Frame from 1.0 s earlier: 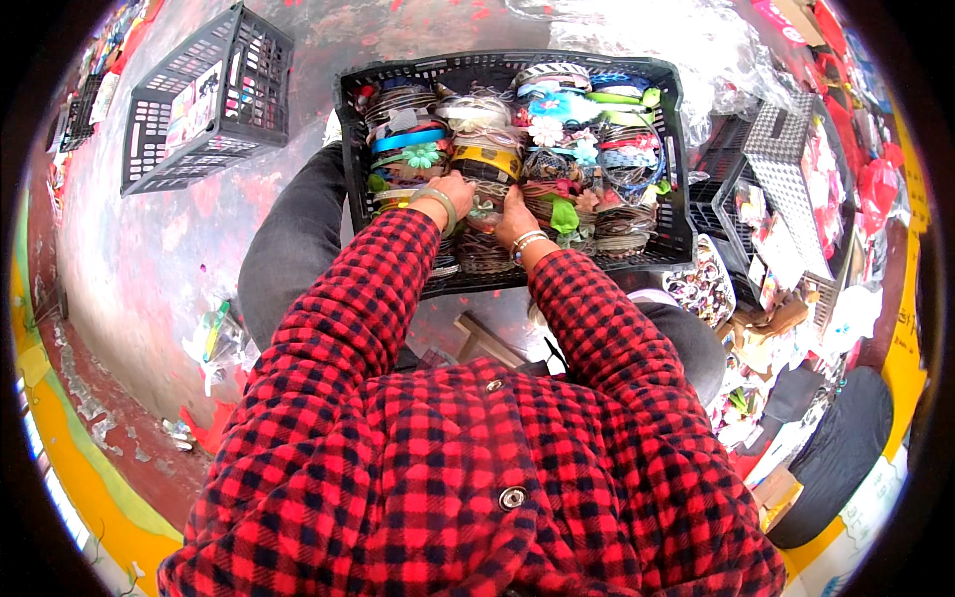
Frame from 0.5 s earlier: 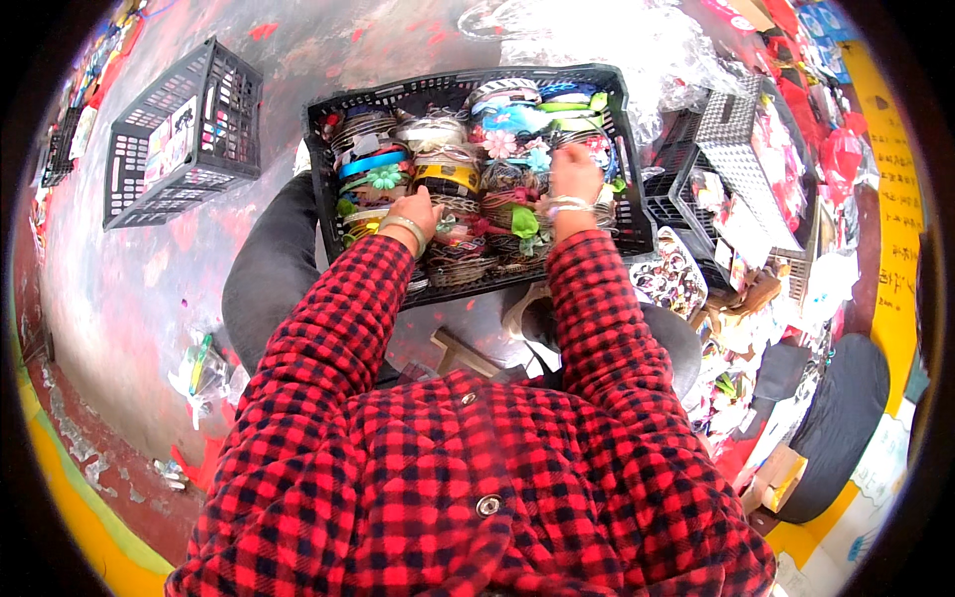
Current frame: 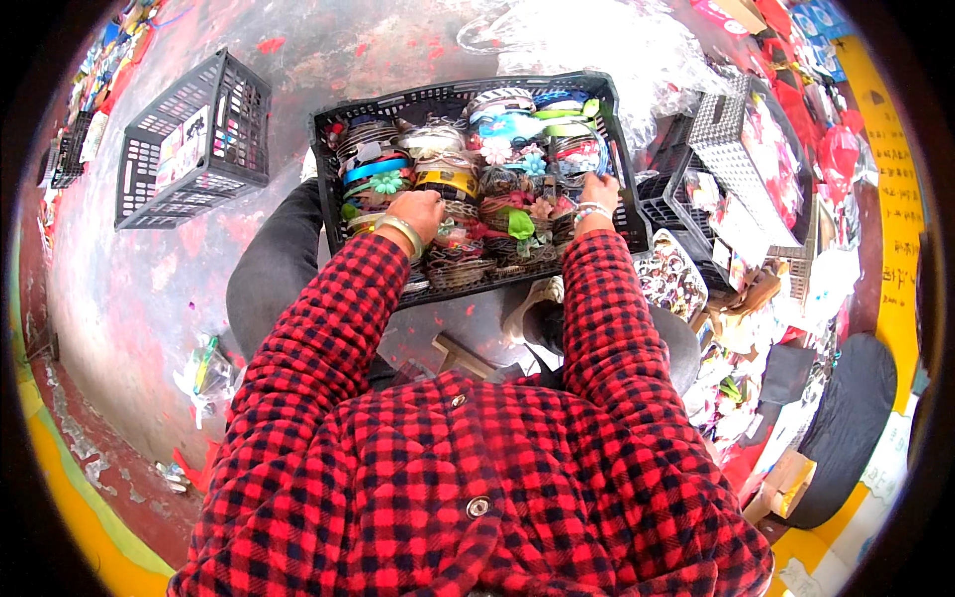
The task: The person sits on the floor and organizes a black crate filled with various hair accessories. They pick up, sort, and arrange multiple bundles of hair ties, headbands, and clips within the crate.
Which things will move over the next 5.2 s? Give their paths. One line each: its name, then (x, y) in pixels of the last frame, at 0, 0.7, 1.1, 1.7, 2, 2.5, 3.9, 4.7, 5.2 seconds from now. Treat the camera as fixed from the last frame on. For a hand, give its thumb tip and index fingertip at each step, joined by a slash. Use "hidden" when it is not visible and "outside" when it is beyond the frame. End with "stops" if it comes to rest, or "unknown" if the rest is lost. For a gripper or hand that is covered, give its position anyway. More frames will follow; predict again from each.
blue patterned headband bundle: (575, 185) (458, 167) (446, 166) (429, 107) (430, 110) (432, 111) (445, 121) (439, 104) (431, 118)
left hand: (440, 204)/(434, 201) (432, 189)/(431, 173) (411, 196)/(412, 182) (394, 127)/(396, 112) (394, 126)/(397, 111) (393, 123)/(395, 110) (402, 130)/(405, 121) (405, 127)/(403, 113) (396, 135)/(393, 117)
right hand: (586, 169)/(596, 172) (481, 187)/(476, 153) (489, 191)/(487, 181) (472, 123)/(473, 110) (474, 129)/(477, 121) (475, 133)/(477, 125) (480, 134)/(484, 127) (474, 122)/(478, 117) (469, 129)/(474, 123)

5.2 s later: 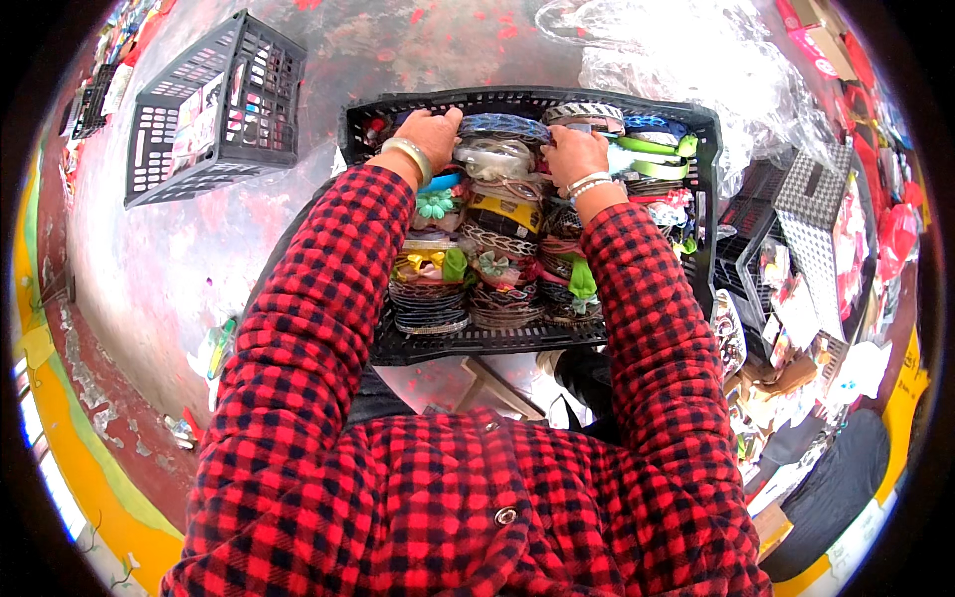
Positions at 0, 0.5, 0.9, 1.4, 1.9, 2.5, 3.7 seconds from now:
left hand: (457, 138)/(456, 114) (451, 135)/(451, 114) (447, 151)/(446, 135) (454, 150)/(452, 132) (453, 143)/(455, 135) (473, 138)/(460, 136) (494, 142)/(475, 141)
right hand: (549, 147)/(554, 137) (553, 142)/(557, 131) (547, 147)/(550, 138) (554, 145)/(557, 144) (557, 145)/(562, 145) (554, 150)/(554, 146) (520, 160)/(537, 140)

